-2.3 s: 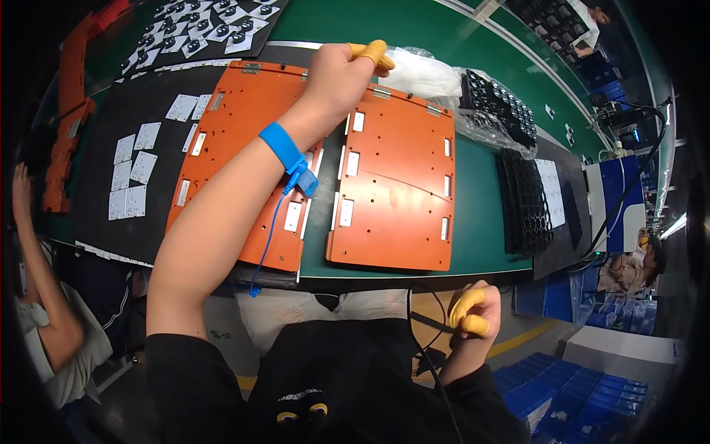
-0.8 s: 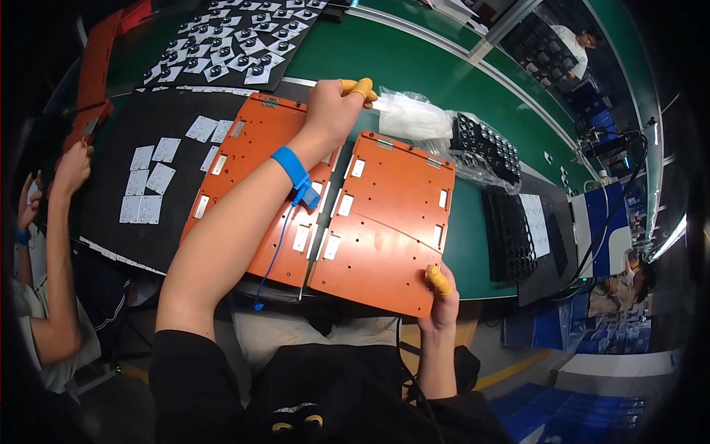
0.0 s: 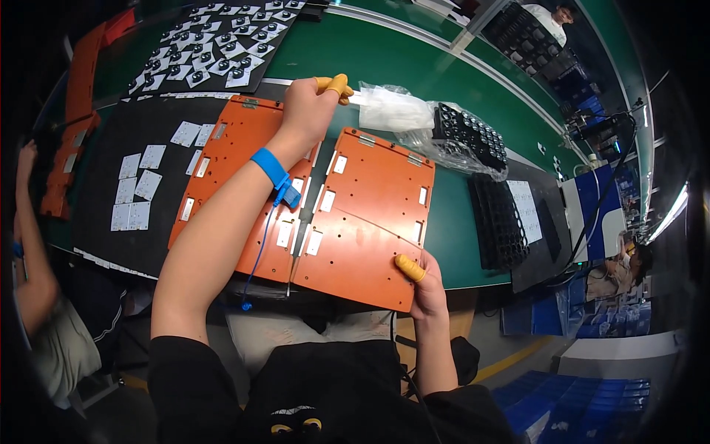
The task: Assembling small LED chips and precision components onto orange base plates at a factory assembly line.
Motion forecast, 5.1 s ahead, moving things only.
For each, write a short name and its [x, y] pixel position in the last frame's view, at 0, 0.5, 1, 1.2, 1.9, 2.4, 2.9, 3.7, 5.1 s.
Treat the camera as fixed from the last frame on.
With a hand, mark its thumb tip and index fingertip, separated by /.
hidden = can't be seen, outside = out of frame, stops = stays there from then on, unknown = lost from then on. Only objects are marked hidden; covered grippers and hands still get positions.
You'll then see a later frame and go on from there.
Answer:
orange hinged fixture: [368, 220] [377, 236] [453, 212] [440, 148] [96, 145] [104, 157] [93, 167] [90, 174] [107, 147]
left hand: [343, 81]/[348, 94] [347, 84]/[345, 88] [357, 77]/[351, 92] [365, 74]/[357, 89] [365, 89]/[360, 99] [361, 106]/[362, 107] [353, 104]/[354, 105] [353, 113]/[352, 114] [190, 173]/[183, 145]
right hand: [401, 259]/[398, 246] [425, 271]/[420, 269] [503, 262]/[488, 225] [507, 225]/[533, 185] [98, 97]/[98, 95] [111, 142]/[113, 142] [106, 165]/[102, 169] [105, 170]/[113, 166] [289, 153]/[298, 155]

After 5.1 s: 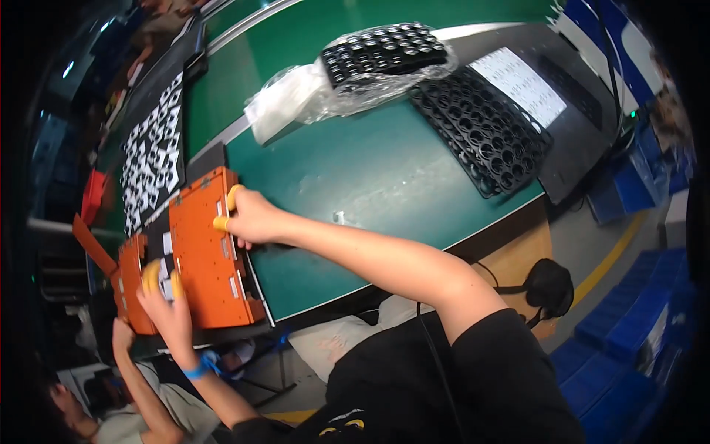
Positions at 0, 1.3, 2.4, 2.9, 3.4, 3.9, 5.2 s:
orange hinged fixture: [209, 253] [283, 200] [276, 208] [258, 245] [268, 222] [287, 200] [284, 212]
white square LED board: [187, 255] [187, 255] [187, 255] [187, 255] [187, 255] [187, 255] [207, 261]
left hand: [176, 273]/[161, 261] [277, 279]/[253, 256] [298, 283]/[252, 252] [290, 288]/[259, 256] [304, 280]/[256, 251] [300, 282]/[258, 254] [212, 270]/[197, 266]
right hand: [218, 217]/[233, 207] [285, 119]/[311, 137] [333, 249]/[298, 221] [319, 218]/[279, 204] [261, 14]/[262, 2] [290, 77]/[295, 57] [360, 42]/[359, 26]

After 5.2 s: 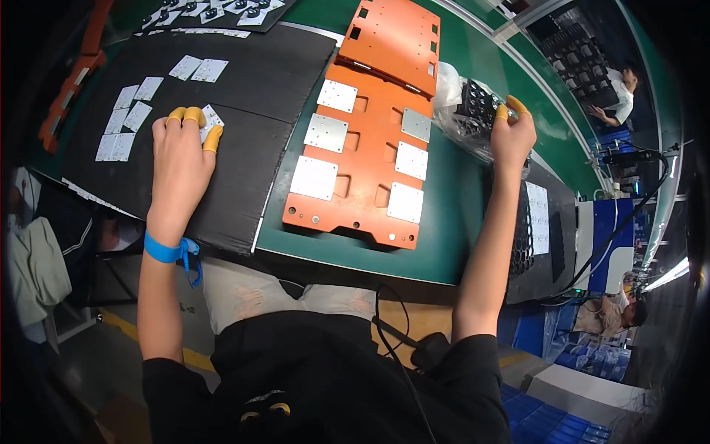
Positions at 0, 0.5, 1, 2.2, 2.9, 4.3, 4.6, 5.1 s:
white square LED board: [209, 122] [317, 104] [369, 89] [396, 94] [406, 100] [408, 113] [407, 104] [411, 116]
round black lens: hidden [495, 113] [427, 105] [407, 119] [396, 123] [397, 126] [398, 118] [401, 128]
left hand: [205, 136]/[194, 118] [320, 112]/[329, 89] [370, 98]/[371, 80] [377, 108]/[383, 89] [382, 109]/[393, 92] [383, 138]/[400, 107] [386, 135]/[397, 102] [389, 139]/[400, 110]
right hand: [498, 104]/[506, 96] [494, 108]/[499, 104] [425, 115]/[440, 94] [402, 137]/[418, 114] [393, 140]/[410, 124] [403, 137]/[417, 125] [408, 133]/[430, 104] [402, 143]/[409, 130]

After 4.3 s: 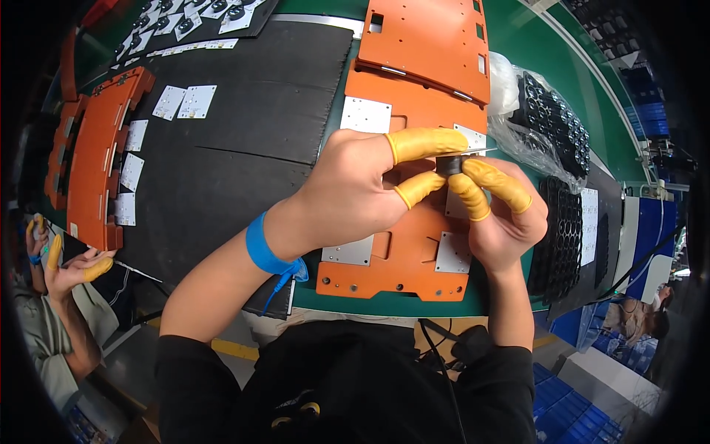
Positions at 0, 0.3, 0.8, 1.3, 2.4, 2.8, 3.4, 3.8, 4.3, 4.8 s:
white square LED board: [464, 152] [463, 141] [467, 155] [469, 191] [350, 98] [347, 75] [343, 46] [347, 40] [337, 34] [338, 27]
round black lens: [448, 165] [450, 158] [453, 168] [459, 183] hidden hidden hidden hidden hidden hidden
left hand: [430, 181]/[452, 140] [434, 181]/[449, 135] [439, 189]/[454, 153] [434, 193]/[448, 163] [338, 99]/[325, 107] [343, 75]/[330, 82] [337, 57]/[321, 55] [336, 49]/[330, 51] [330, 43]/[319, 46] [329, 42]/[320, 40]
right hand: [455, 181]/[475, 165] [462, 175]/[492, 134] [455, 186]/[462, 163] [499, 198]/[472, 192] [479, 194]/[455, 181] [493, 180]/[474, 170] [401, 204]/[404, 159] [359, 183]/[357, 142] [368, 161]/[355, 148] [369, 159]/[356, 145]

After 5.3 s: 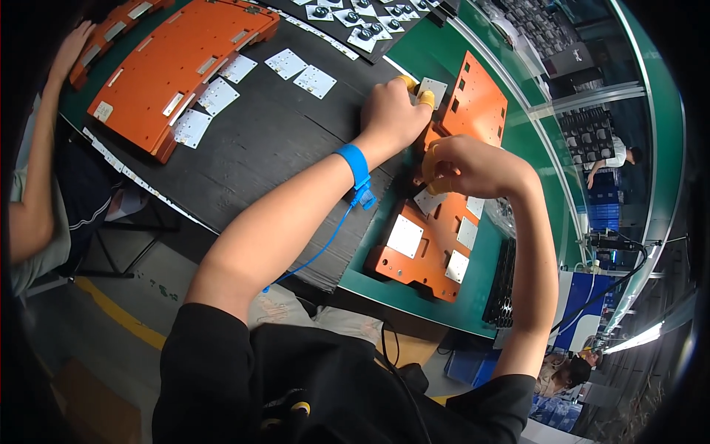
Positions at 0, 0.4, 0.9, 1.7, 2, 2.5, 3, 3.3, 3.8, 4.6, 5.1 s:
white square LED board: [432, 92] [435, 97] [401, 62] [390, 54] [396, 56] [397, 58] [405, 60] [402, 61] [407, 62] [393, 57] [402, 57]
square metal board with lens: [429, 199] [485, 125] [466, 82] [443, 43] [441, 47] [438, 52] [436, 57] [419, 52] [433, 66] hidden hidden
square metal board with lens: [405, 236] [405, 236] [405, 236] [405, 236] [405, 236] [405, 236] [405, 236] [405, 236] [405, 236] [403, 197] hidden
left hand: [426, 99]/[412, 92] [430, 99]/[417, 97] [402, 68]/[391, 75] [388, 58]/[378, 65] [393, 62]/[383, 68] [397, 64]/[385, 69] [401, 63]/[390, 69] [402, 65]/[392, 70] [405, 66]/[392, 69] [395, 60]/[385, 64] [399, 61]/[392, 67]
right hand: [436, 192]/[432, 181] [496, 122]/[498, 118] [424, 50]/[425, 47] [453, 47]/[455, 46] [429, 61]/[429, 62] [432, 87]/[440, 80] [449, 65]/[448, 66] [436, 53]/[430, 50] [442, 66]/[434, 60] [425, 202]/[425, 194] [422, 60]/[429, 57]

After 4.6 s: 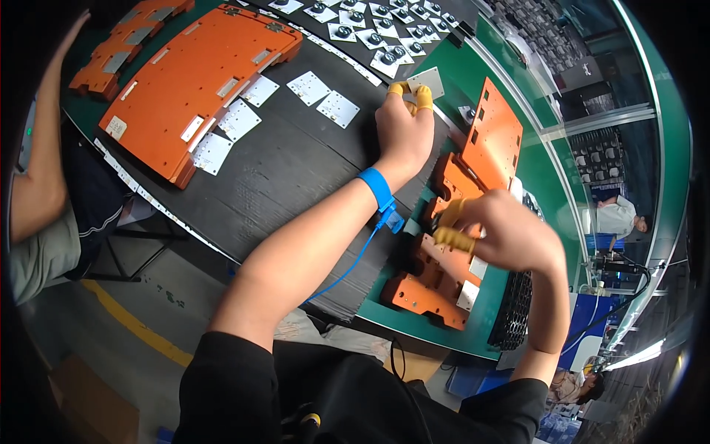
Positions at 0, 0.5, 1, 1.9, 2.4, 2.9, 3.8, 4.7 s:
white square LED board: [425, 85] [434, 86] [430, 85] [449, 101] [452, 102] [451, 103] [459, 140] [459, 136]
left hand: [428, 89]/[417, 91] [432, 90]/[424, 95] [431, 90]/[424, 93] [448, 106]/[438, 105] [450, 107]/[440, 106] [452, 108]/[439, 105] [457, 144]/[442, 155] [453, 135]/[440, 132]
right hand: [450, 241]/[450, 232] [453, 89]/[458, 84] [489, 127]/[486, 118] [494, 235]/[495, 239] [495, 236]/[494, 241] [506, 223]/[504, 232] [415, 1]/outside [488, 102]/[489, 102]

